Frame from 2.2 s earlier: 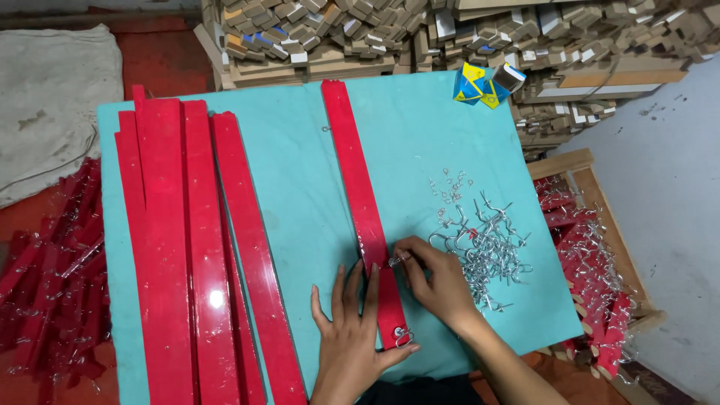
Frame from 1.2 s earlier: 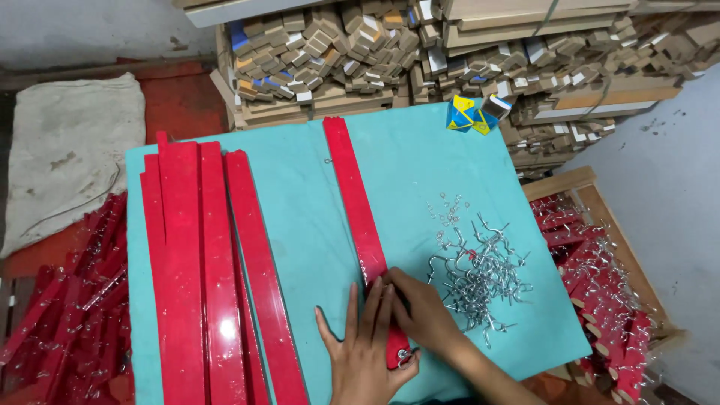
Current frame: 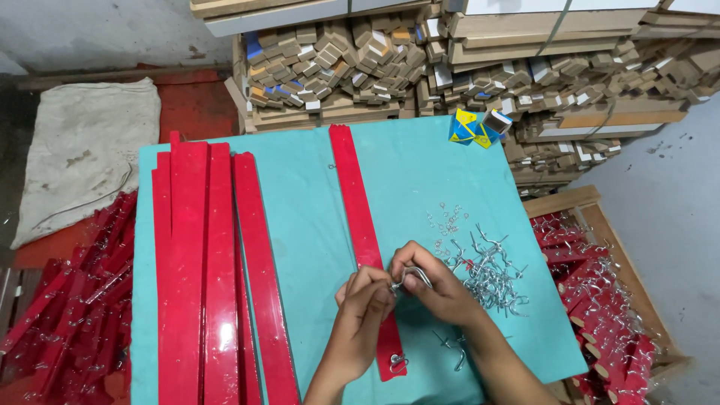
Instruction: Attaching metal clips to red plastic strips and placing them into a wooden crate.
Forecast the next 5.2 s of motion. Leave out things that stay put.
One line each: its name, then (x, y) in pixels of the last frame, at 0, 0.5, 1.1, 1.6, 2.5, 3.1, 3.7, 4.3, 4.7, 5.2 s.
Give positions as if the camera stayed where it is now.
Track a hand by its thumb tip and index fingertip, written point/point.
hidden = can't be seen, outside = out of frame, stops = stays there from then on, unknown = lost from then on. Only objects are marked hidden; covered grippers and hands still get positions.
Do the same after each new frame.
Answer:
red plastic strip with hooks: (366, 242) (368, 243) (368, 244) (369, 245) (369, 245) (377, 264) (378, 264) (376, 263) (375, 267) (378, 270)
metal hook: (409, 278) (379, 224) (377, 226) (370, 230) (374, 252) stops
metal hook: hidden hidden hidden hidden (456, 235) (378, 193) (383, 190) (373, 194) hidden hidden
left hand: (383, 287)/(389, 315) (361, 263)/(350, 238) (365, 270)/(360, 232) (348, 286)/(364, 226) (396, 255)/(346, 193) (399, 277)/(354, 222) (401, 265)/(350, 190) (402, 239)/(368, 174) (393, 232)/(365, 173) (395, 224)/(390, 186)
right hand: (407, 278)/(397, 277) (381, 218)/(388, 237) (384, 213)/(386, 236) (373, 227)/(378, 241) (457, 237)/(459, 238) (378, 186)/(377, 184) (384, 186)/(381, 183) (365, 196)/(361, 192) (424, 216)/(425, 198) (480, 236)/(482, 229)

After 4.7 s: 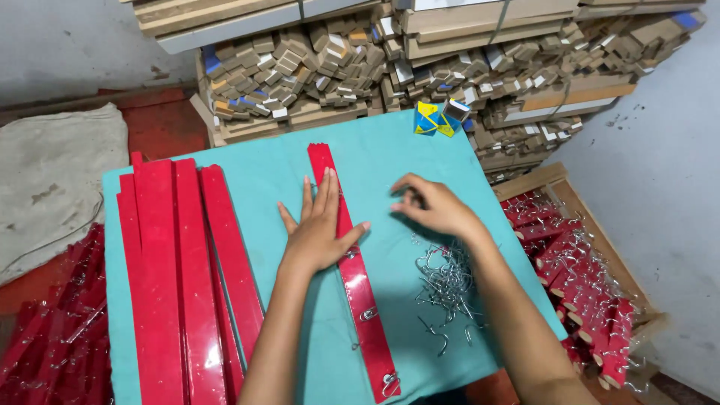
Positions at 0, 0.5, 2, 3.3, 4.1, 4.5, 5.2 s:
metal hook: (368, 314) (368, 314) (368, 314) (368, 314) (368, 314) (368, 314) (354, 329)
metal hook: hidden hidden (414, 209) (335, 151) (323, 151) stops
left hand: (365, 228)/(332, 174) (365, 220)/(357, 184) (337, 219)/(330, 191) (339, 201)/(342, 187) (348, 213)/(324, 175) (359, 227)/(313, 171) (355, 226)/(305, 168)
right hand: (395, 209)/(395, 192) (453, 222)/(454, 215) (410, 216)/(414, 215) (334, 147)/(330, 146) (326, 154)/(326, 155) (322, 155)/(325, 154) (315, 120)/(317, 136)

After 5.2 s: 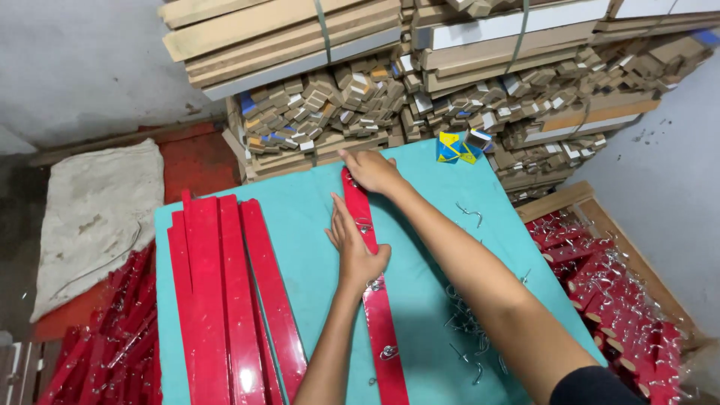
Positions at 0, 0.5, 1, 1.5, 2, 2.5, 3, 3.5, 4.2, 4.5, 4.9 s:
red plastic strip with hooks: (375, 287) (412, 254) (558, 269) (677, 337) (676, 339) (676, 335) (670, 327) (688, 327) (703, 322) (708, 320) outside
metal hook: (388, 352) (430, 337) (531, 351) (626, 366) hidden hidden hidden hidden hidden hidden hidden
metal hook: (375, 286) (417, 267) (555, 280) (678, 330) hidden hidden hidden hidden hidden hidden hidden
metal hook: (364, 227) (413, 196) (592, 206) outside hidden hidden hidden hidden hidden hidden hidden
metal hook: (352, 180) (412, 133) (628, 142) outside hidden hidden hidden hidden hidden hidden hidden
left hand: (382, 251)/(335, 197) (424, 227)/(407, 152) (598, 235)/(633, 152) outside/(691, 335) (711, 367)/(677, 354) (694, 370)/(668, 351) (674, 351)/(655, 339) (672, 357)/(651, 340) (683, 347)/(667, 335) (693, 350)/(676, 339) (706, 349)/(690, 337)
right hand: (342, 152)/(343, 166) (423, 229)/(403, 225) (542, 282)/(552, 263) (698, 329)/(692, 325) (671, 335)/(660, 338) (679, 333)/(676, 330) (684, 328)/(678, 333) (678, 335)/(677, 322) (688, 331)/(687, 330) stops

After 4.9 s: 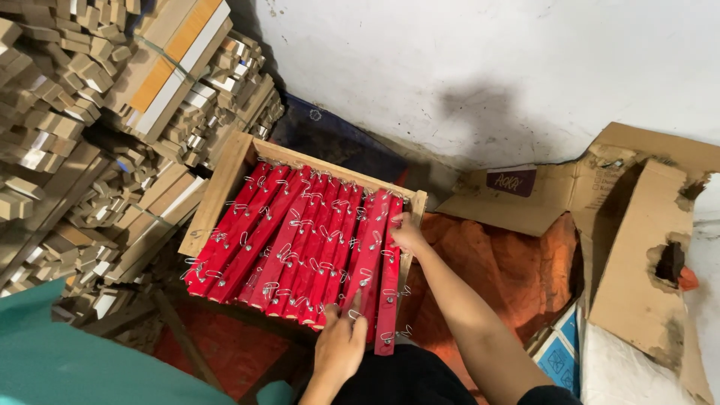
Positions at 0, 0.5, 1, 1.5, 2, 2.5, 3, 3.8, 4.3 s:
left hand: (357, 317)/(358, 290) (364, 314)/(363, 287) (377, 318)/(366, 293) (378, 321)/(366, 291) (374, 324)/(362, 285) (320, 341)/(311, 304) outside outside outside
right hand: (394, 231)/(393, 221) (395, 233)/(395, 221) (394, 228)/(394, 220) (385, 226)/(388, 211) (380, 226)/(380, 221) (322, 267)/(315, 247) outside outside outside

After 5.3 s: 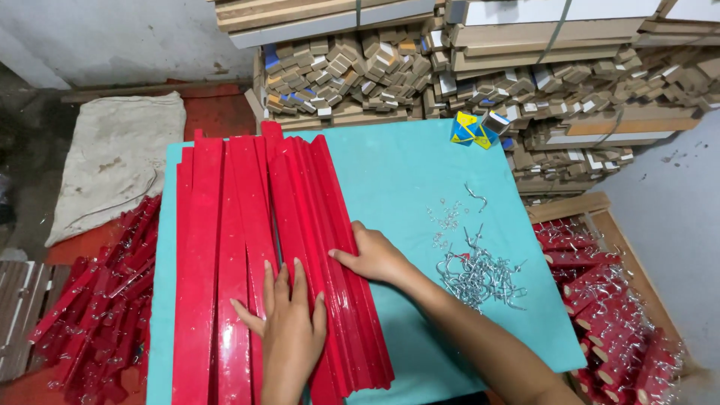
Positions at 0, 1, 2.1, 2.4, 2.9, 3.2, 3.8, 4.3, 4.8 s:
bunch of red plastic strips: (328, 261) (327, 241) (270, 250) (260, 250) stops
red plastic strip: hidden hidden (291, 246) (356, 240) (392, 240) (394, 244) (399, 248) stops
small metal screw eye: hidden hidden hidden hidden hidden hidden (422, 209) (398, 167) (390, 167)
left hand: (318, 298)/(300, 264) (312, 307)/(284, 255) (315, 315)/(283, 277) (377, 323)/(346, 275) (410, 327)/(396, 283) (415, 334)/(399, 289) (418, 298)/(390, 246) (401, 200)/(378, 166) (400, 201)/(380, 173)
right hand: (330, 252)/(344, 240) (323, 231)/(324, 218) (286, 252)/(291, 209) (351, 236)/(352, 191) (397, 221)/(398, 215) (434, 217)/(432, 213) (431, 204)/(424, 202) (403, 171)/(396, 165) (395, 167)/(392, 164)

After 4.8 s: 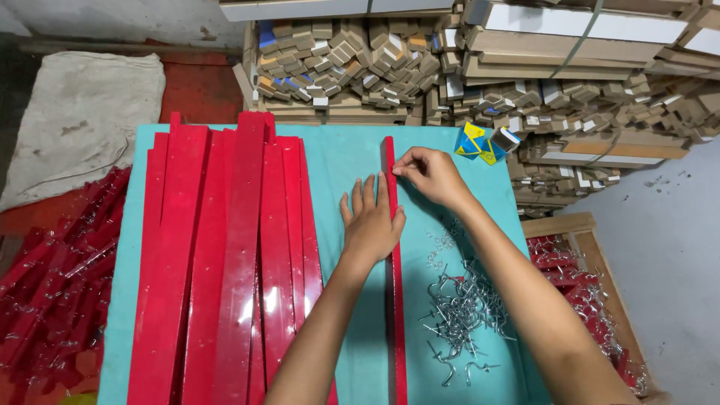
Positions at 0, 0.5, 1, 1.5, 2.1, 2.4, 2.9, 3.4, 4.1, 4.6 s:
right hand: (397, 172)/(395, 168) (390, 173)/(395, 173) (393, 175)/(390, 167) (388, 181)/(394, 181) (386, 178)/(394, 177) (390, 181)/(392, 176) (393, 176)/(391, 171) (390, 186)/(393, 177) (396, 182)/(387, 169) (387, 182)/(389, 171)

